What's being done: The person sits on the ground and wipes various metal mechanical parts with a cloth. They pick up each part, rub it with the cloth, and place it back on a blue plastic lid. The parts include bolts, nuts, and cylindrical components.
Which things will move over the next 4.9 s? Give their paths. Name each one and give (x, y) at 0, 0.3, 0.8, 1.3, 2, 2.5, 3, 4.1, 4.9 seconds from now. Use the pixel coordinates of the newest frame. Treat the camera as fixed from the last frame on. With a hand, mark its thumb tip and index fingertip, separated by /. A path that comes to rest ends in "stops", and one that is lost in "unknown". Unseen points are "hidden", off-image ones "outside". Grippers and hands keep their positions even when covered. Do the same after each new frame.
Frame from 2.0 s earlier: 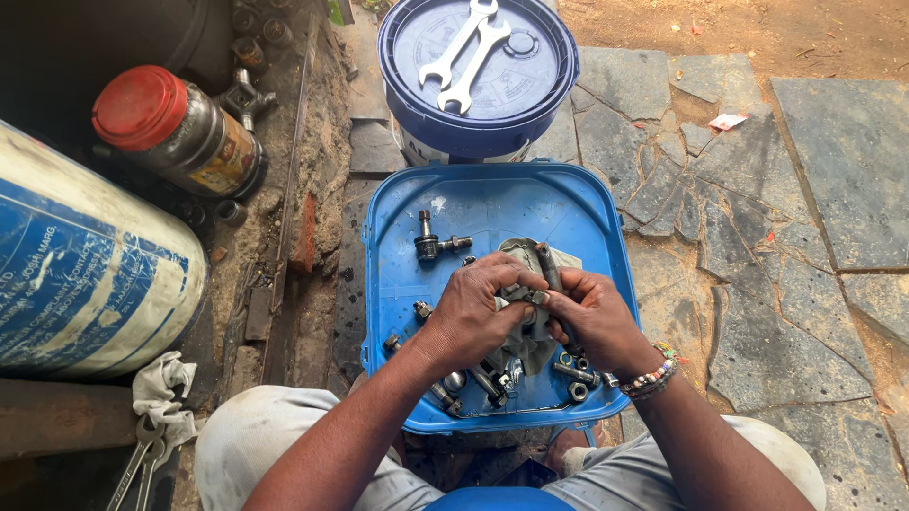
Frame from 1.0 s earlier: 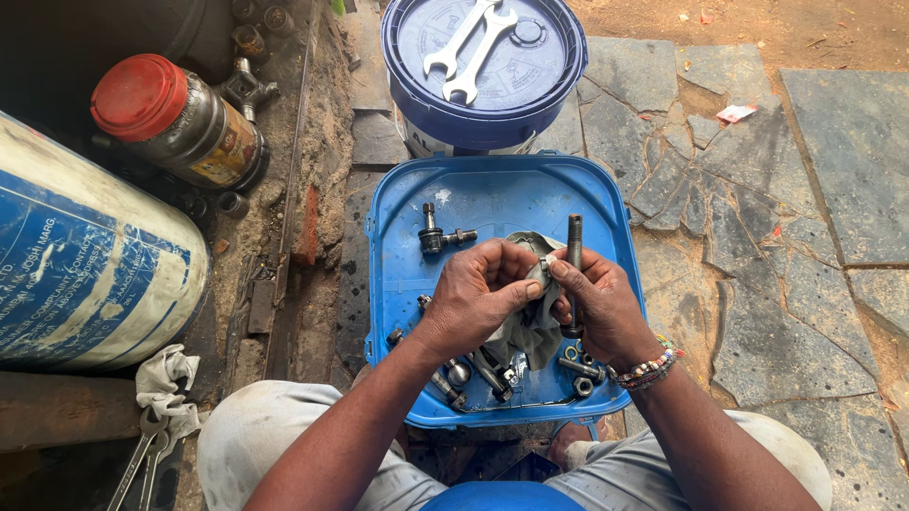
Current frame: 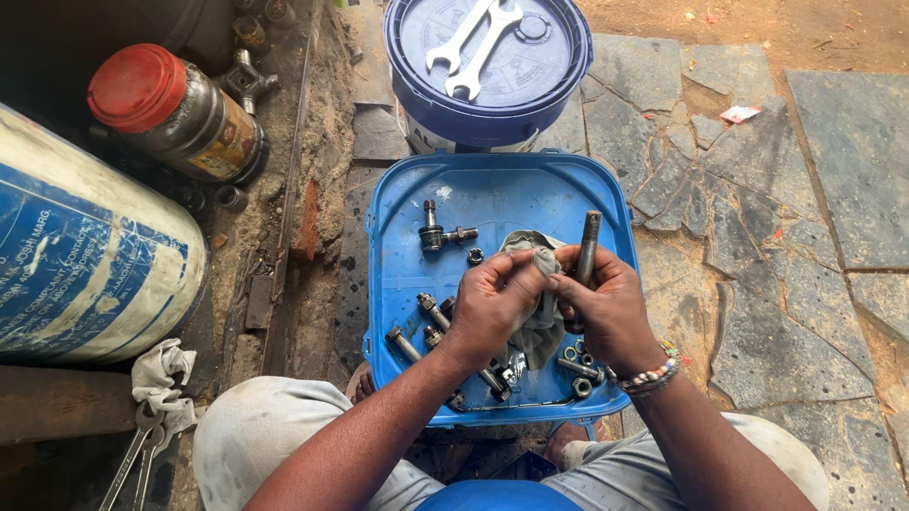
long steel bolt: (584, 267) (572, 272) (575, 264) (562, 275) (561, 277) stops
steel castle nut: (521, 252) (515, 246) (505, 244) (511, 255) (517, 255) (523, 260) (518, 267) stops
left hand: (535, 271)/(546, 266) (518, 250)/(525, 242) (490, 231)/(500, 236) (505, 243)/(508, 246) (519, 260)/(518, 241) (516, 256)/(523, 239) (511, 259)/(508, 241) (527, 284)/(529, 264) (520, 284)/(507, 268)
right hand: (551, 279)/(555, 262) (542, 287)/(544, 276) (550, 273)/(551, 260) (554, 285)/(562, 266) (555, 287)/(558, 268) (537, 304)/(552, 283) (546, 297)/(553, 281) stops

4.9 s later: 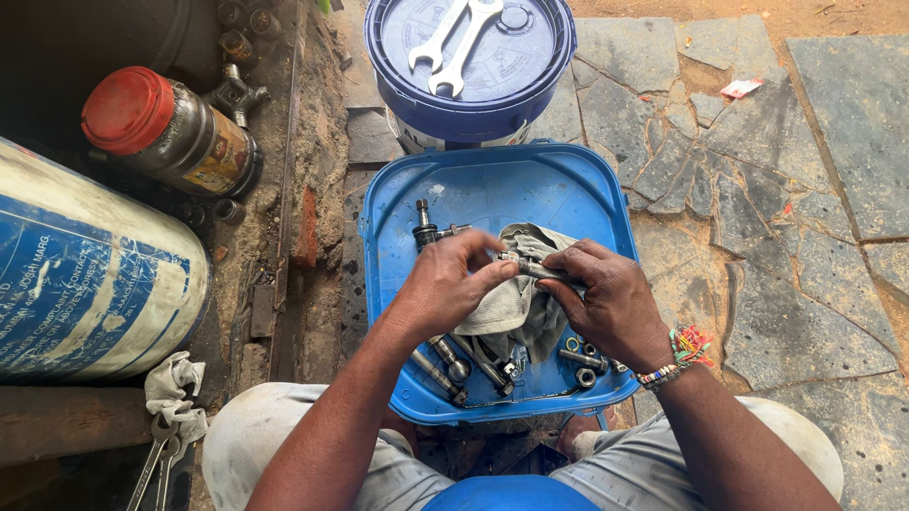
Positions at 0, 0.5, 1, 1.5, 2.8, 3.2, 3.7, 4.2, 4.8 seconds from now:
long steel bolt: (548, 273) (549, 271) (547, 272) (548, 270) (542, 294) (540, 300) (540, 295) (540, 294) (534, 284)
left hand: (510, 276)/(497, 261) (515, 275)/(499, 242) (524, 290)/(504, 235) (514, 278)/(512, 250) (514, 284)/(519, 231) (510, 283)/(528, 256) (518, 286)/(517, 244) (517, 282)/(526, 244) (521, 277)/(513, 249)
right hand: (542, 285)/(546, 265) (541, 283)/(546, 265) (542, 283)/(547, 266) (544, 277)/(541, 266) (539, 282)/(526, 305) (540, 285)/(522, 311) (537, 281)/(527, 308) (537, 282)/(523, 306) (531, 283)/(521, 296)

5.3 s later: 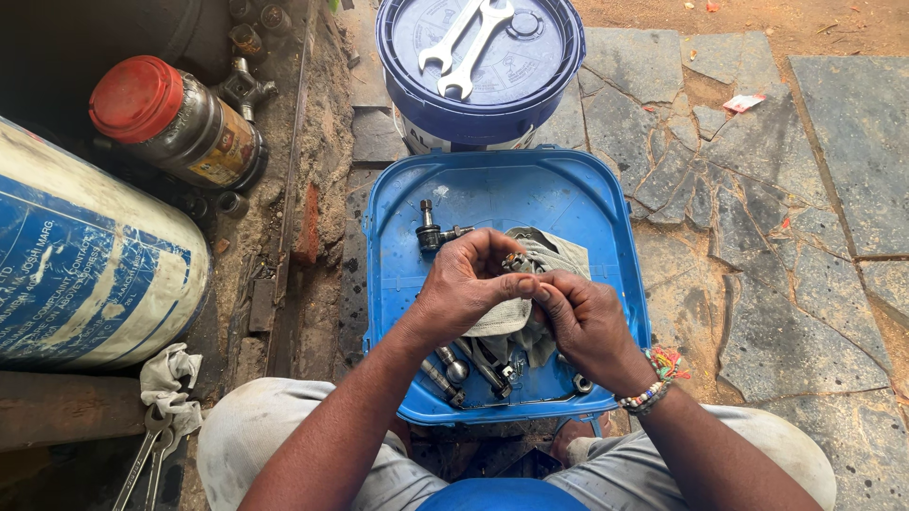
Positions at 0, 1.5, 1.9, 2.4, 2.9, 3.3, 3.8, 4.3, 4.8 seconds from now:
grey cloth rag: (521, 305) (521, 305) (521, 305) (521, 305) (521, 305) (521, 305) (521, 305) (515, 294) (547, 219)
long steel bolt: (540, 290) (540, 281) (535, 280) (536, 278) (534, 284) (559, 234) (495, 188) (502, 191) (502, 191)
steel castle nut: (517, 264) (519, 257) (515, 256) (515, 256) (509, 257) (531, 208) (463, 186) stops
left hand: (529, 281)/(522, 253) (530, 271)/(522, 270) (525, 271)/(519, 269) (525, 272)/(518, 268) (523, 266)/(519, 265) (416, 181)/(414, 180) (359, 163)/(370, 162) (389, 169)/(396, 168) (507, 243)/(520, 262)
right hand: (536, 290)/(527, 290) (534, 285)/(530, 278) (530, 283)/(527, 272) (529, 285)/(529, 270) (523, 298)/(523, 282) (559, 251)/(559, 241) (497, 194)/(491, 187) (535, 282)/(528, 265) (616, 158)/(621, 155)

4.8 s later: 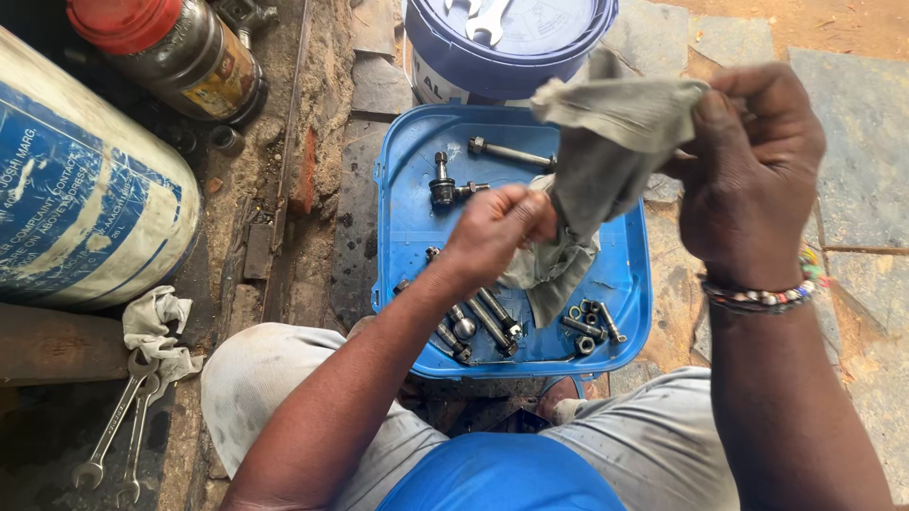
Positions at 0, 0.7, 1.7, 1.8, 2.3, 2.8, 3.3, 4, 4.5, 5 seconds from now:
grey cloth rag: (594, 170) (398, 176) (464, 246) (490, 252) (501, 229) (507, 248) (508, 240) (503, 240) (515, 243) (508, 250)
long steel hex bolt: (496, 307) (496, 307) (602, 221) (593, 208) (567, 230) (571, 219) (564, 268) (580, 227) (556, 244) (577, 232)
steel hex nut: (516, 331) (516, 331) (638, 275) hidden hidden hidden hidden hidden hidden hidden
left hand: (544, 195)/(552, 217) (393, 168)/(401, 168) (414, 153)/(453, 160) (467, 174)/(512, 188) (509, 182)/(536, 189) (527, 182)/(548, 177) (565, 237)/(567, 186) (556, 212)/(550, 196) (570, 218)/(565, 197) (526, 175)/(540, 175)
right hand: (710, 95)/(715, 92) (543, 249)/(541, 246) (634, 224)/(605, 246) (618, 211)/(587, 242) (567, 220)/(548, 251) (572, 226)/(579, 222) (581, 256)/(567, 291) (586, 244)/(603, 227) (583, 264)/(577, 294) (590, 241)/(603, 225)

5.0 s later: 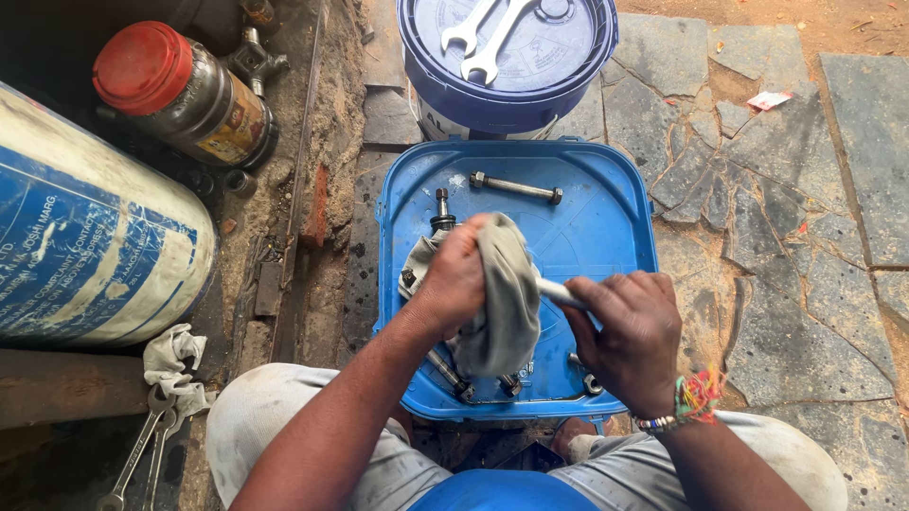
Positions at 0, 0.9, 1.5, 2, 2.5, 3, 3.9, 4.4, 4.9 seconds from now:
grey cloth rag: (497, 295) (499, 272) (513, 283) (473, 280) (487, 286) (500, 273) (490, 251) stops
long steel hex bolt: (551, 290) (532, 273) (539, 272) (472, 192) (543, 290) (528, 267) (496, 262) (489, 260) (500, 261)
left hand: (503, 232)/(516, 231) (502, 247)/(522, 236) (582, 313)/(595, 290) (494, 226)/(499, 230) (507, 245)/(518, 250) (511, 261)/(541, 252) (468, 213)/(475, 180) stops
right hand: (559, 302)/(571, 287) (539, 293)/(529, 304) (626, 273)/(580, 258) (492, 377)/(516, 287) (561, 310)/(575, 312) (561, 289)/(561, 330) (539, 294)/(512, 309) (525, 313)/(506, 317) (523, 312)/(526, 308)

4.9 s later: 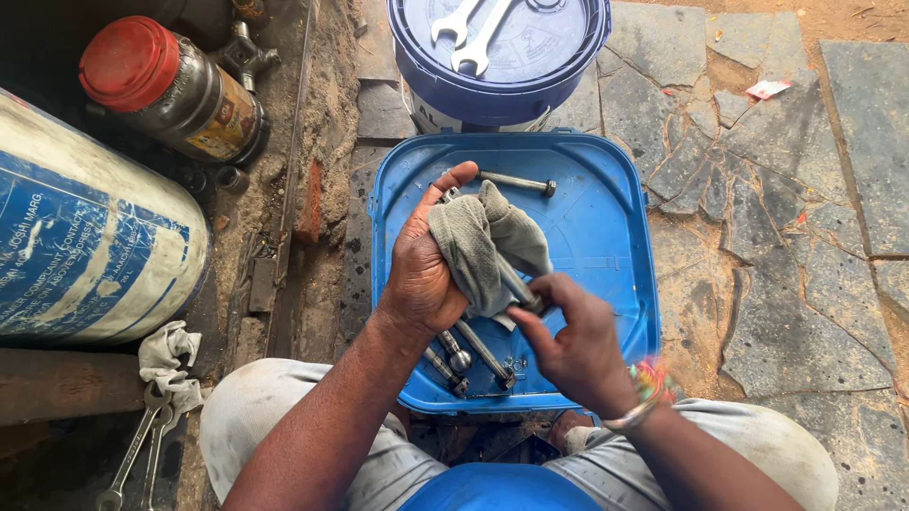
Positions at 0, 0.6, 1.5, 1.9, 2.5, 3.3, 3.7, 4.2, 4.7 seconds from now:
grey cloth rag: (484, 247) (485, 247) (502, 280) (507, 305) (506, 307) (490, 297) (508, 309) (519, 279) (514, 278)
long steel hex bolt: (496, 255) (489, 259) (496, 220) (584, 273) (577, 253) (596, 270) (612, 254) (561, 308) (549, 311)
left hand: (461, 205)/(471, 167) (460, 207)/(472, 170) (538, 273)/(547, 239) (578, 319)/(582, 322) (567, 309)/(577, 290) (552, 328)/(546, 293) (532, 287)/(548, 288) (530, 273)/(549, 272) (515, 279)/(533, 263)
right hand: (520, 307)/(523, 302) (518, 317)/(506, 314) (532, 297)/(550, 284) (574, 298)/(536, 256) (592, 272)/(571, 251) (562, 275)/(563, 265) (628, 235)/(613, 229) (575, 286)/(537, 323) (559, 299)/(540, 321)

